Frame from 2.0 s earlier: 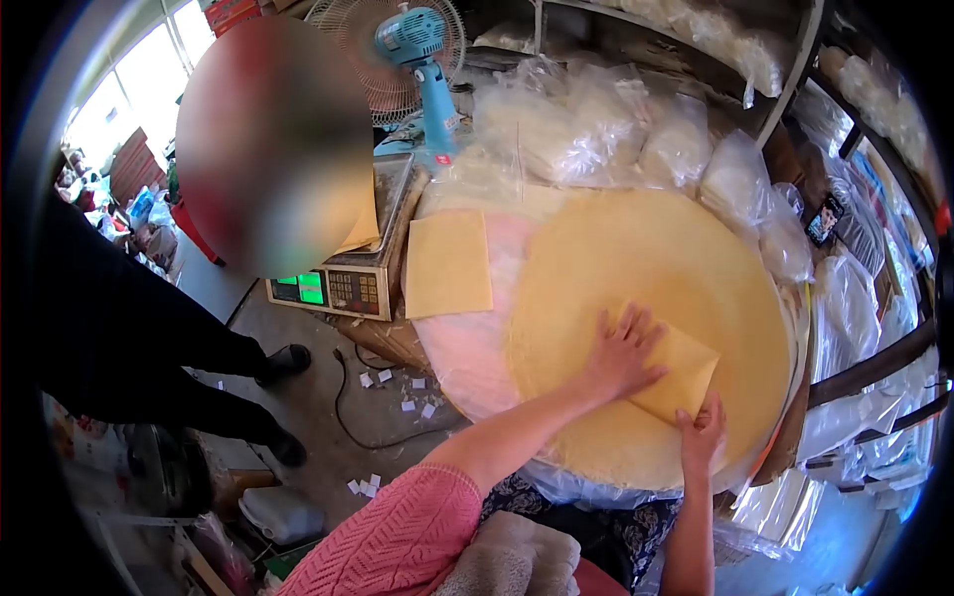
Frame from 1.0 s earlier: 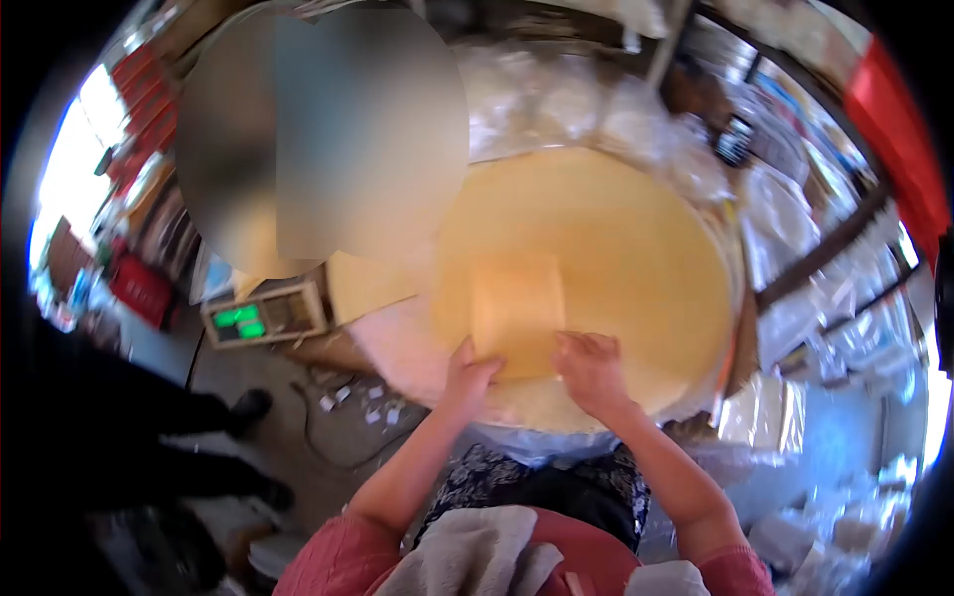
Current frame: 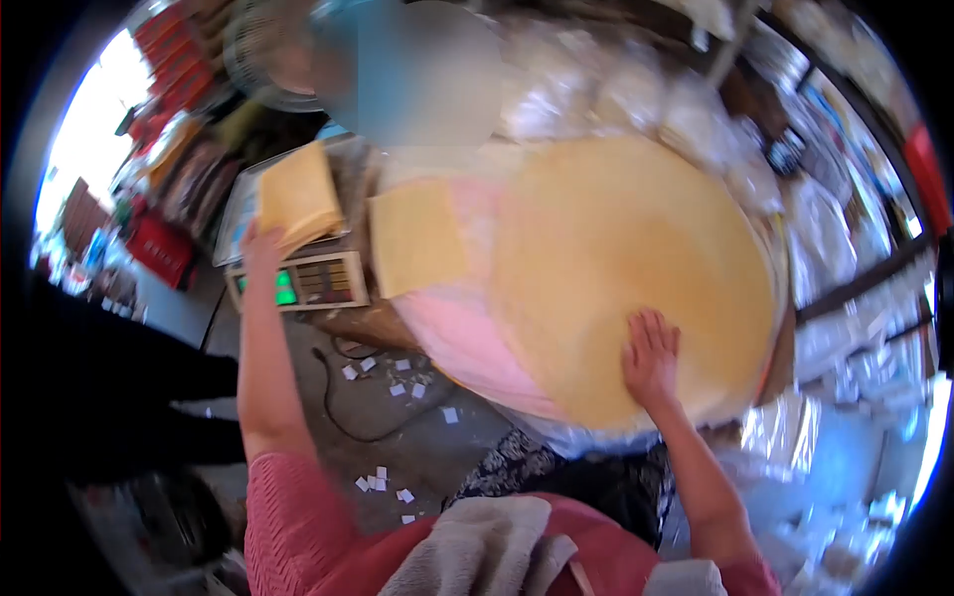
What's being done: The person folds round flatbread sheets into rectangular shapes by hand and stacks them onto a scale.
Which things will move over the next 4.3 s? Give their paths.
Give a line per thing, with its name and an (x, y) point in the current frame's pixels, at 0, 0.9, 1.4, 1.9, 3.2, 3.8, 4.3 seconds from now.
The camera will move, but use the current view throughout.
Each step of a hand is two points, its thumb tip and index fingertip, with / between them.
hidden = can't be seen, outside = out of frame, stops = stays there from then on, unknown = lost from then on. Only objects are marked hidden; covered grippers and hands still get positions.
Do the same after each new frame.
thin yellow flatbread sheet: (632, 279) (641, 283) (669, 232) (639, 288) (645, 280) (639, 293) (642, 297)
left hand: (280, 228)/(267, 216) (580, 381)/(600, 365) (619, 371)/(626, 333) (556, 249)/(553, 236) (520, 224)/(506, 193) (633, 254)/(630, 216) (623, 338)/(622, 296)
right hand: (629, 349)/(634, 319) (645, 352)/(651, 341) (731, 258)/(728, 240) (639, 393)/(639, 366) (716, 408)/(714, 409) (632, 416)/(635, 389) (725, 333)/(739, 338)

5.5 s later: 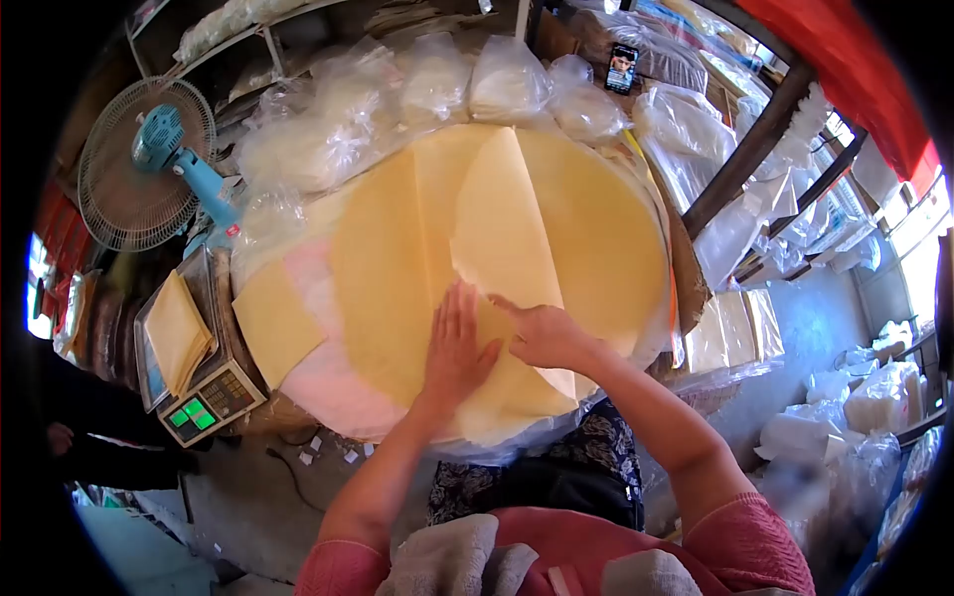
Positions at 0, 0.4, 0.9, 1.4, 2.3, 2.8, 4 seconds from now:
left hand: (493, 337)/(471, 291) (481, 337)/(481, 309) (489, 336)/(481, 310) (469, 364)/(476, 332) (508, 368)/(501, 326) (510, 358)/(501, 319) (447, 218)/(449, 213)
right hand: (517, 339)/(496, 293) (527, 280)/(530, 233) (505, 263)/(515, 230) (551, 379)/(534, 352) (564, 334)/(582, 337) (531, 346)/(535, 305) (546, 201)/(545, 194)

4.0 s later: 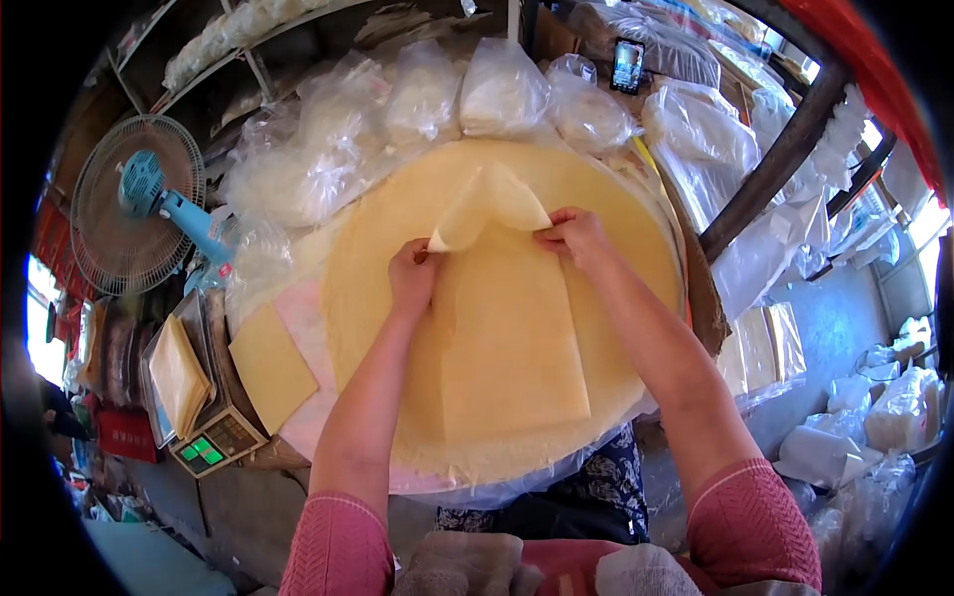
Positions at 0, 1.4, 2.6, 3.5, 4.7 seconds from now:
thin yellow flatbread sheet: (507, 313) (513, 343) (483, 366) (481, 369) (173, 373)
left hand: (436, 256)/(437, 249) (490, 437)/(497, 398) (429, 371)/(404, 337) (485, 341)/(467, 304) (160, 390)/(148, 398)
right hand: (545, 229)/(545, 221) (503, 344)/(496, 306) (548, 340)/(558, 344) (547, 342)/(558, 308) (549, 344)/(546, 320)

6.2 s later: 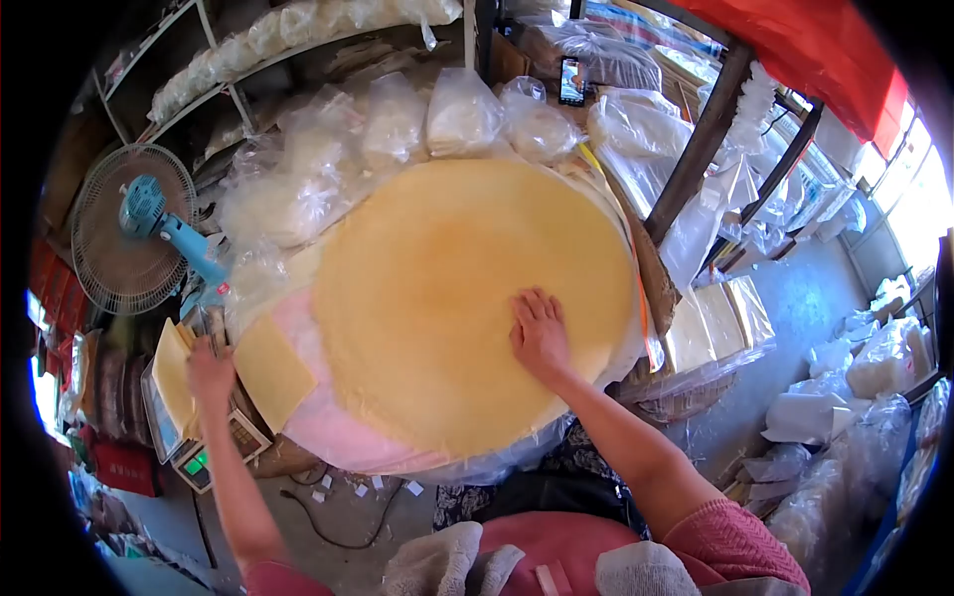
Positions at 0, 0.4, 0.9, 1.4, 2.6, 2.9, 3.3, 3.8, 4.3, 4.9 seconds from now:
left hand: (224, 351)/(205, 340) (379, 414)/(378, 402) (459, 383)/(461, 376) stops
right hand: (517, 325)/(517, 301) (554, 366)/(553, 374) unknown

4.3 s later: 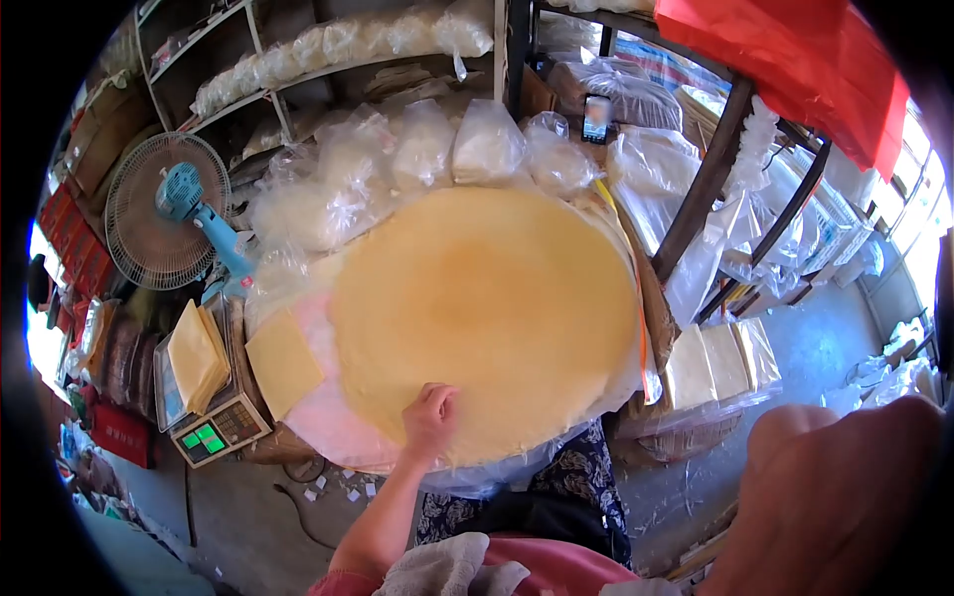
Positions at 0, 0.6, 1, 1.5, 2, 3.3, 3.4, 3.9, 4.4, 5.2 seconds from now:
thin yellow flatbread sheet: (481, 320) (481, 320) (481, 320) (481, 320) (481, 320) (472, 310) (474, 306) (473, 305) (462, 270) (481, 282)
left hand: (451, 394)/(455, 390) (450, 395)/(455, 391) (450, 397)/(454, 393) (449, 395)/(454, 392) (448, 398)/(453, 392) (439, 427)/(444, 411) (441, 424)/(444, 410) (442, 430)/(444, 414) (442, 418)/(439, 392) (404, 345)/(402, 330)

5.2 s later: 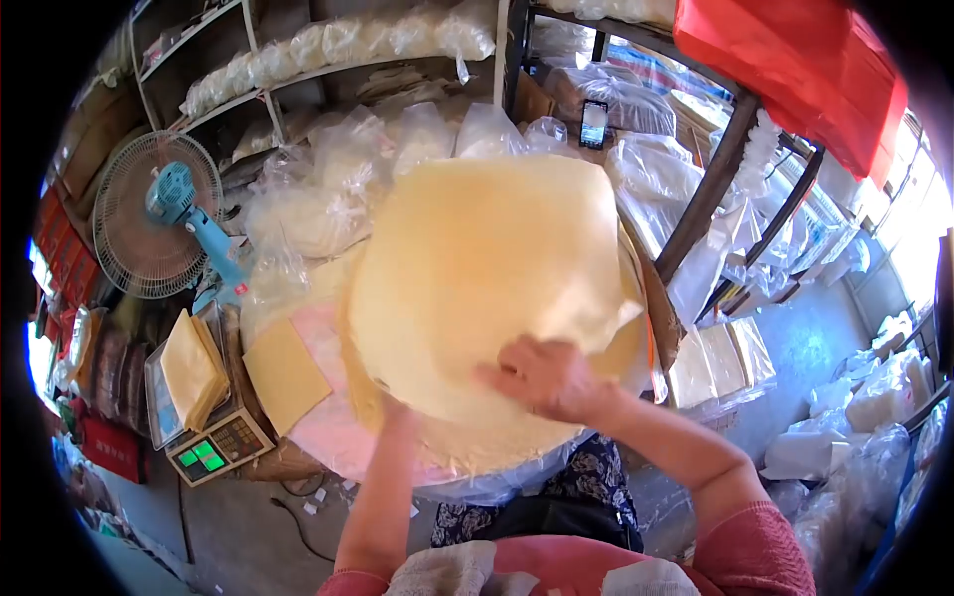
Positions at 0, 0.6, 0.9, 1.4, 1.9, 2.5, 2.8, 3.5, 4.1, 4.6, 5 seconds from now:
thin yellow flatbread sheet: (489, 288) (492, 339) (499, 311) (499, 326) (499, 331) (512, 333) (482, 339) (482, 339) (484, 344) (495, 343) (496, 342)
left hand: (416, 354)/(411, 338) (358, 387)/(361, 394) (466, 326)/(456, 292) (500, 357)/(480, 326) (486, 380)/(467, 346) (493, 391)/(476, 353) (473, 385)/(462, 350) (475, 384)/(467, 359) (449, 425)/(459, 389) (458, 422)/(439, 395) (500, 418)/(489, 383)
right hand: (515, 378)/(479, 366) (569, 439)/(552, 428) (590, 395)/(581, 397) (498, 435)/(493, 421) (585, 329)/(604, 329) (588, 348)/(586, 325) (494, 389)/(476, 356) (488, 328)/(505, 295) (558, 408)/(528, 399) (547, 391)/(562, 397) (527, 393)/(530, 356)

